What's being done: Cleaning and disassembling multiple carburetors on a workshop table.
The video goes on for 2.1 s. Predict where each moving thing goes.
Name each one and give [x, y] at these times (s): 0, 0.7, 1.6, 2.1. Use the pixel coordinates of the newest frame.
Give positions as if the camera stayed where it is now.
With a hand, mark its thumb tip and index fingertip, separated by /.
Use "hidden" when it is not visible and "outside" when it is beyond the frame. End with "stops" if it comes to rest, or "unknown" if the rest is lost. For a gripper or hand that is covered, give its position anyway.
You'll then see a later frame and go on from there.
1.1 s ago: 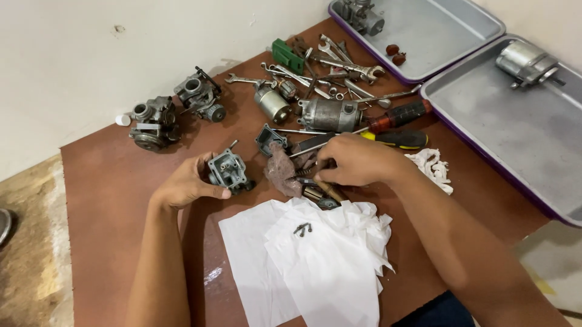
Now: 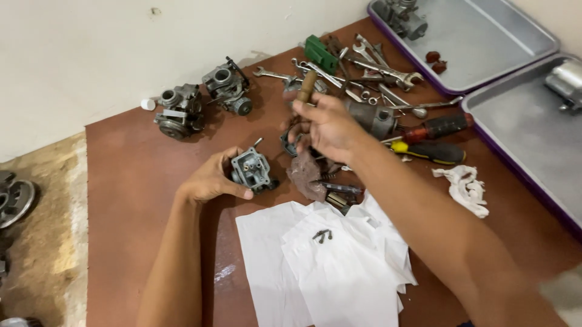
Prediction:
open gray carburetor body: [252, 170] [274, 166] [285, 172] [285, 172]
wooden-handled screwdriver: [303, 96] [298, 99] [294, 111] [292, 111]
left hand: [251, 197]/[253, 165] [279, 194]/[273, 162] [290, 200]/[283, 166] [289, 199]/[282, 166]
right hand: [294, 107]/[286, 101] [293, 114]/[290, 110] [290, 133]/[292, 120] [289, 134]/[292, 122]

